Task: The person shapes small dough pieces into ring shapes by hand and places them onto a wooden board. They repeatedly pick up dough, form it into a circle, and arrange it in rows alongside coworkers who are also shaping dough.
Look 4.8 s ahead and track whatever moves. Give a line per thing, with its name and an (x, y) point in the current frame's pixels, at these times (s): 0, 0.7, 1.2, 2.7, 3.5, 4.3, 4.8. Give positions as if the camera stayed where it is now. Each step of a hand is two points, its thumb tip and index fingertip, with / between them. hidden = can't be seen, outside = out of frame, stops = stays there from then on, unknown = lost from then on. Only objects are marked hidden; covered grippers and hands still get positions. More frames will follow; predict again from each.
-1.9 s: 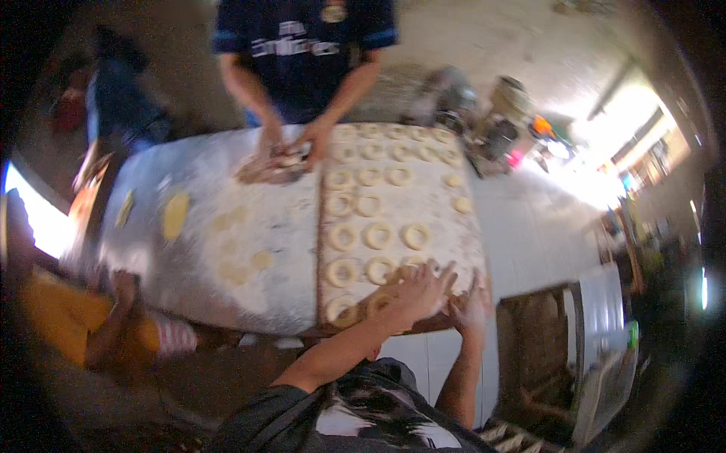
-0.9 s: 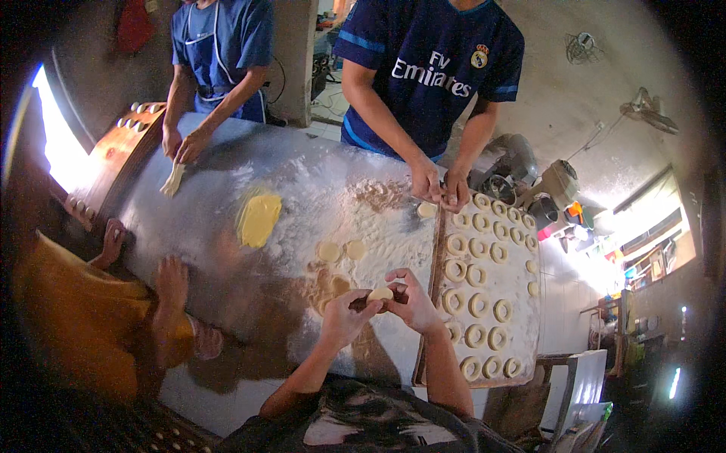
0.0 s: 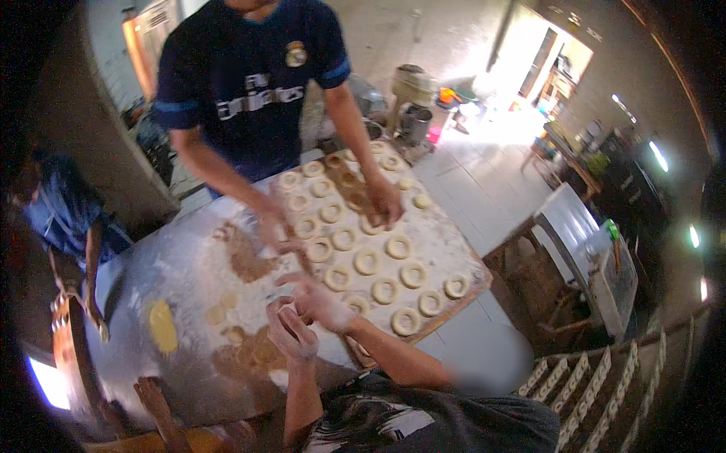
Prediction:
small dough piece: (290, 309) (459, 275) (482, 261) hidden hidden hidden hidden
small dough piece: hidden hidden hidden (259, 343) (262, 331) (413, 271) (456, 250)
left hand: (281, 311)/(288, 302) (463, 262)/(458, 260) (483, 248)/(468, 239) (263, 346)/(256, 343) (254, 330)/(238, 315) (402, 262)/(400, 264) (449, 246)/(444, 242)
right hand: (299, 295)/(284, 280) (481, 254)/(462, 245) (491, 250)/(496, 243) (269, 341)/(268, 327) (271, 316)/(261, 306) (413, 262)/(401, 245) (463, 238)/(446, 230)

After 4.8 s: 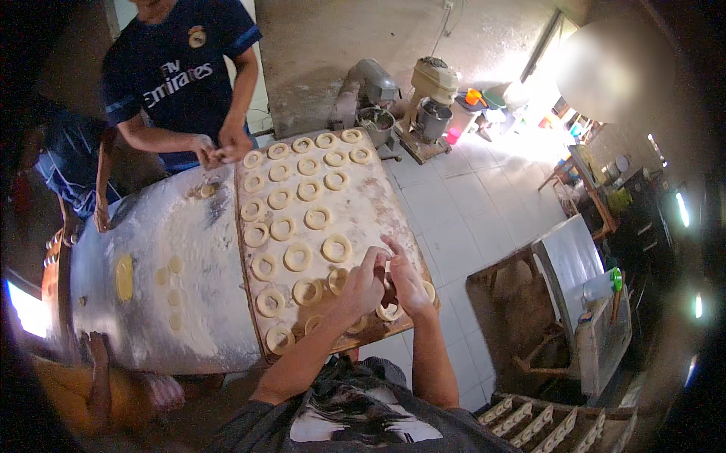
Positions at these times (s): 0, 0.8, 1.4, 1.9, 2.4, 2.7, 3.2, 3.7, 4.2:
small dough piece: (387, 266) (352, 254) hidden hidden (336, 283) (336, 283) hidden hidden hidden
small dough piece: (176, 322) (176, 322) (177, 321) (149, 303) (166, 289) (202, 279) (339, 259) (411, 255) (407, 248)
left hand: (385, 258)/(384, 253) (351, 266)/(338, 237) (197, 334)/(194, 332) (168, 310)/(166, 305) (170, 286)/(161, 279) (192, 270)/(196, 265) (332, 246)/(332, 239) (406, 240)/(401, 232) (403, 254)/(397, 223)
right hand: (404, 253)/(394, 239) (363, 265)/(374, 235) (187, 316)/(184, 304) (162, 304)/(162, 278) (184, 283)/(183, 261) (198, 265)/(198, 241) (351, 244)/(353, 222) (420, 237)/(421, 227) (412, 254)/(441, 230)

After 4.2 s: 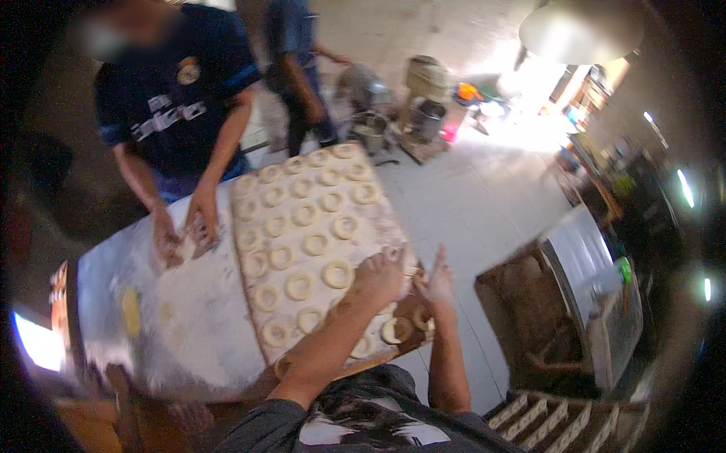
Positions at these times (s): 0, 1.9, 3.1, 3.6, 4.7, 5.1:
small dough piece: hidden (209, 313) (412, 233) (398, 235) (400, 239) hidden
left hand: (409, 277)/(401, 245) (212, 316)/(211, 304) (411, 222)/(403, 216) (396, 245)/(385, 216) (268, 353)/(267, 360) (250, 354)/(267, 349)
right hand: (419, 275)/(447, 247) (220, 293)/(219, 276) (420, 219)/(415, 213) (404, 246)/(420, 217) (446, 282)/(445, 280) (451, 255)/(433, 269)

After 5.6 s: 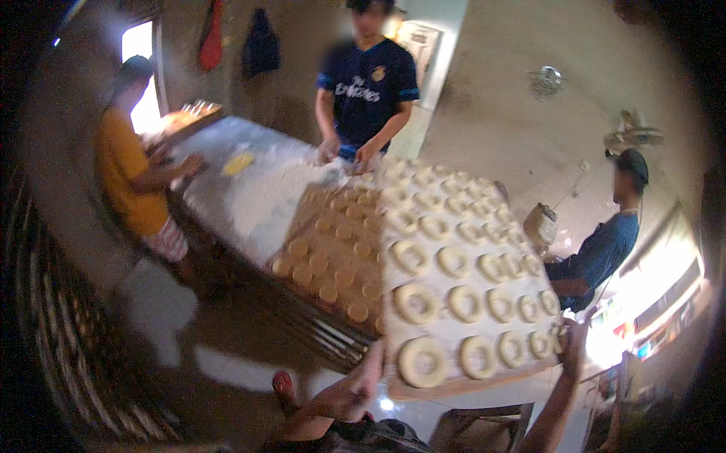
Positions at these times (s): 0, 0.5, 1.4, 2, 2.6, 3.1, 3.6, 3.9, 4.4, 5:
floured wooden board of dough rings: (465, 260) (551, 172) (171, 350) (198, 377) (195, 398) (193, 407) (184, 423) (167, 421) (159, 422) hidden
left hand: (373, 365)/(413, 333) outside/(539, 426) outside outside/(223, 451) (230, 451)/(230, 442) (229, 428)/(231, 420) outside outside outside (162, 353)/(165, 351)
right hand: (583, 317)/(562, 322) (541, 341)/(536, 339) (307, 309)/(282, 316) (262, 338)/(263, 346) (215, 334)/(220, 344) (181, 329)/(189, 339) (156, 370)/(163, 376) (143, 393)/(144, 390) (123, 376)/(129, 381) (188, 331)/(193, 340)

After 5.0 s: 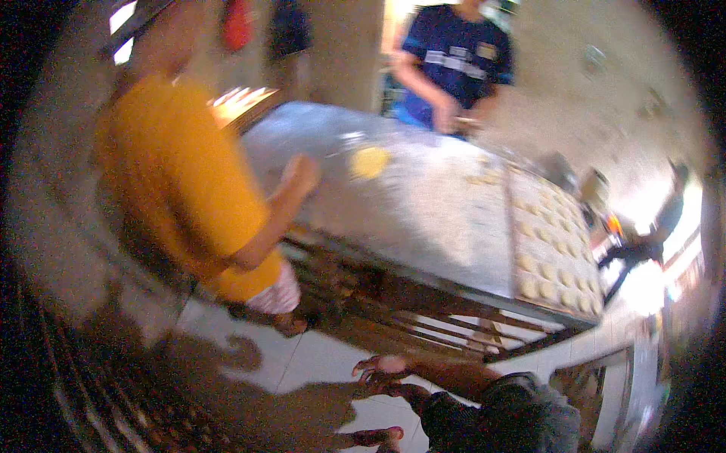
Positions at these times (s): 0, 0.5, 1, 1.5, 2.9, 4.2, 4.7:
small dough piece: hidden (536, 251) (524, 236) (452, 197) (442, 195) stops
small dough piece: hidden (549, 267) (536, 250) (468, 216) (551, 222) (539, 245) (539, 245)
small dough piece: hidden (542, 274) (542, 274) (542, 274) (542, 274) (539, 278) (453, 213)
small dough piece: hidden (559, 274) (559, 274) (559, 274) (559, 274) (554, 281) (461, 219)
left hand: (299, 410)/(297, 406) (529, 272)/(521, 260) (521, 238)/(519, 231) (459, 204)/(453, 200) (537, 211)/(533, 211) (534, 287)/(528, 274) (453, 222)/(449, 214)
right hand: (353, 378)/(352, 384) (554, 271)/(555, 265) (534, 251)/(534, 244) (469, 218)/(471, 211) (550, 211)/(539, 209) (553, 287)/(551, 274) (464, 225)/(462, 221)

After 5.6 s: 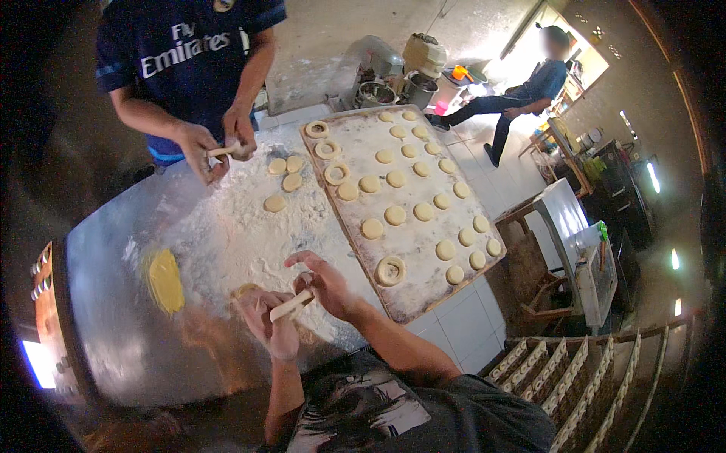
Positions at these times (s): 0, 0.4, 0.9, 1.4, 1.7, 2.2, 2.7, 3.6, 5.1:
small dough piece: (275, 323) (275, 324) (275, 324) (275, 324) (275, 324) (275, 324) (270, 332) (296, 325) (434, 281)
small dough piece: (292, 305) (345, 295) (413, 279) (404, 303) (401, 305) (405, 301) (405, 301) (405, 301) hidden
left hand: (277, 303)/(265, 289) (307, 285)/(312, 279) (388, 274)/(384, 268) (384, 284)/(361, 275) (391, 308)/(370, 283) (393, 302)/(374, 276) (288, 345)/(274, 342) (289, 323)/(272, 308) (421, 275)/(410, 252)
right hand: (294, 279)/(284, 266) (331, 275)/(313, 251) (425, 254)/(397, 244) (403, 277)/(408, 249) (399, 295)/(403, 261) (401, 294)/(403, 269) (279, 327)/(275, 316) (308, 302)/(292, 277) (437, 279)/(442, 250)

